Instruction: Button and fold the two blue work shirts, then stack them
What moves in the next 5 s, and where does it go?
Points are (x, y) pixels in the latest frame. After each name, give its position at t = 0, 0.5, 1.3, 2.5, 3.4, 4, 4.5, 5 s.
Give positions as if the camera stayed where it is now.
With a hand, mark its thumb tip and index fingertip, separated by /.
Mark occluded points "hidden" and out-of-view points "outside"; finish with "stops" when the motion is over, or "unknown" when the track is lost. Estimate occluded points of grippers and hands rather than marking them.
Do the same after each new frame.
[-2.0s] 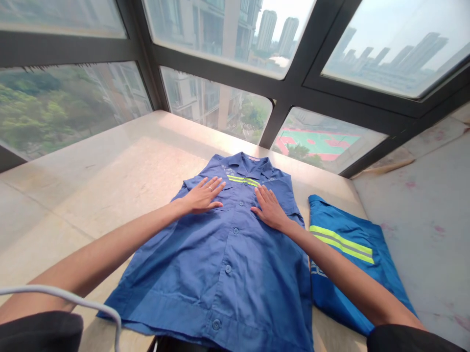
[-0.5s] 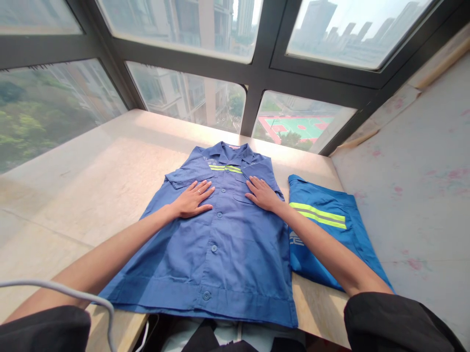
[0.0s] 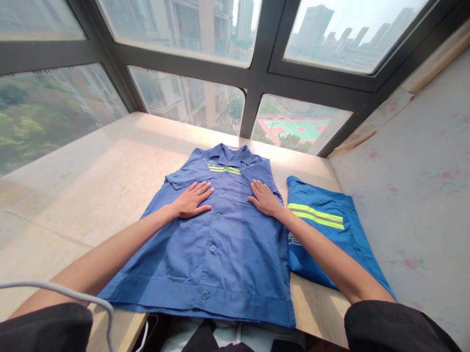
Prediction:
purple-blue work shirt with reflective stripes: (217, 227) (217, 227) (217, 227) (217, 227) (217, 227) (217, 227) (207, 223) (211, 218)
right hand: (247, 198)/(250, 185) (249, 197)/(250, 185) (243, 207)/(248, 190) (259, 268)/(264, 239) (269, 290)/(268, 264) (241, 302)/(241, 268) (234, 298)/(222, 278) (243, 271)/(243, 269)

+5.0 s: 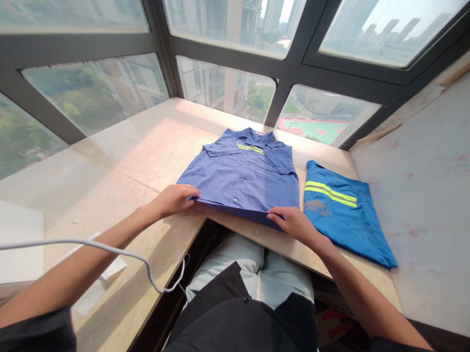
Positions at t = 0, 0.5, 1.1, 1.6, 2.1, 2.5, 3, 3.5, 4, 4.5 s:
left hand: (193, 200)/(201, 200) (195, 197)/(197, 200) (189, 190)/(178, 197) (222, 128)/(216, 134) (238, 128)/(233, 132) (237, 140)/(235, 144) (230, 139)/(228, 139) (243, 159)/(234, 148) (219, 161)/(212, 153) (231, 180)/(228, 165)
right hand: (268, 215)/(266, 217) (285, 212)/(286, 219) (314, 214)/(318, 221) (300, 143)/(301, 153) (293, 139)/(295, 146) (282, 150)/(283, 155) (279, 146)/(278, 151) (258, 163)/(262, 153) (274, 174)/(276, 165) (261, 185)/(263, 168)

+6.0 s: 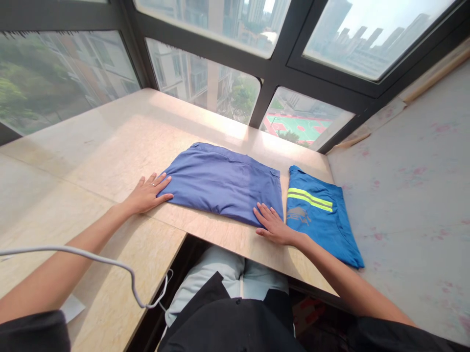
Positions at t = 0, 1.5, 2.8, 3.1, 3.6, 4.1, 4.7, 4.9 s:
purple-blue work shirt with reflective stripes: (222, 183) (220, 188) (233, 191) (235, 192) (236, 195) (237, 175) (242, 191) (245, 190)
left hand: (171, 194)/(170, 178) (157, 192)/(155, 186) (196, 200)/(196, 193) (205, 203)/(213, 195) (212, 209)/(220, 190) (228, 181)/(233, 171) (272, 214)/(272, 207) (277, 218)/(278, 207)
right hand: (256, 229)/(252, 209) (244, 228)/(240, 214) (183, 154)/(197, 155) (183, 163)/(199, 161) (211, 167)/(213, 166) (220, 144)/(223, 143) (257, 176)/(258, 174) (262, 176)/(262, 174)

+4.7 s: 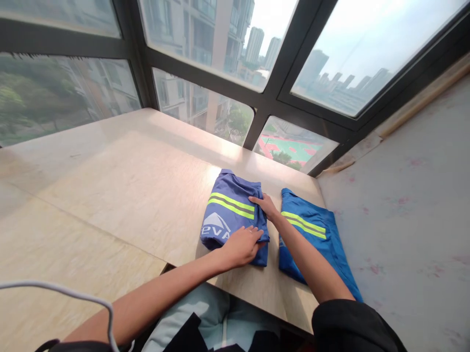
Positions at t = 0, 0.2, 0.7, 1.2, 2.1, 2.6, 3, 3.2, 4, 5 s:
left hand: (265, 243)/(265, 234) (269, 247)/(271, 234) (262, 262)/(268, 249) (257, 268)/(266, 252) (214, 237)/(215, 212) (197, 239)/(209, 228) (229, 203)/(226, 190) (239, 202)/(235, 185) (243, 193)/(237, 177) (239, 188)/(233, 176)
right hand: (249, 199)/(251, 196) (255, 198)/(255, 197) (263, 193)/(261, 193) (263, 190)/(263, 189) (244, 209)/(254, 199) (245, 211)/(254, 199) (244, 211)/(253, 200) (245, 212)/(253, 200) (246, 190)/(253, 184) (251, 198)/(258, 191)

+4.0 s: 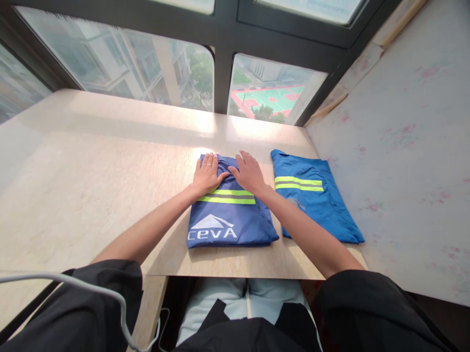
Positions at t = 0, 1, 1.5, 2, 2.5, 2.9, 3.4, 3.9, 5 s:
purple-blue work shirt with reflective stripes: (229, 201) (229, 201) (229, 201) (229, 201) (231, 208) (232, 209) (233, 213) (220, 221) (285, 189)
left hand: (227, 171)/(216, 155) (221, 167)/(211, 154) (195, 182)/(193, 182) (203, 230)/(198, 234) (221, 251)/(212, 236) (216, 240)/(212, 236) (211, 246)/(212, 235) unknown
right hand: (230, 168)/(236, 157) (238, 174)/(244, 162) (244, 173)/(252, 162) (237, 222)/(242, 201) (255, 225)/(251, 208) (292, 262)/(276, 261) (294, 229)/(274, 233) (247, 189)/(242, 195) (310, 149)/(312, 143)

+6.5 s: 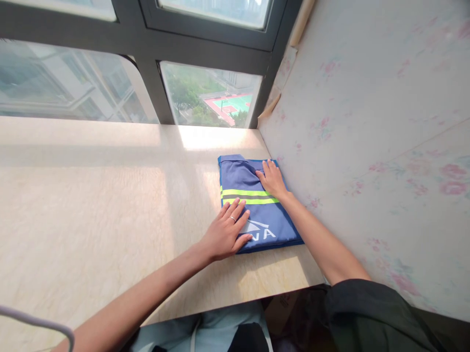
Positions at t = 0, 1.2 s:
left hand: (251, 235)/(250, 211) (146, 275)/(159, 267)
right hand: (257, 172)/(262, 162) (197, 274)/(200, 283)

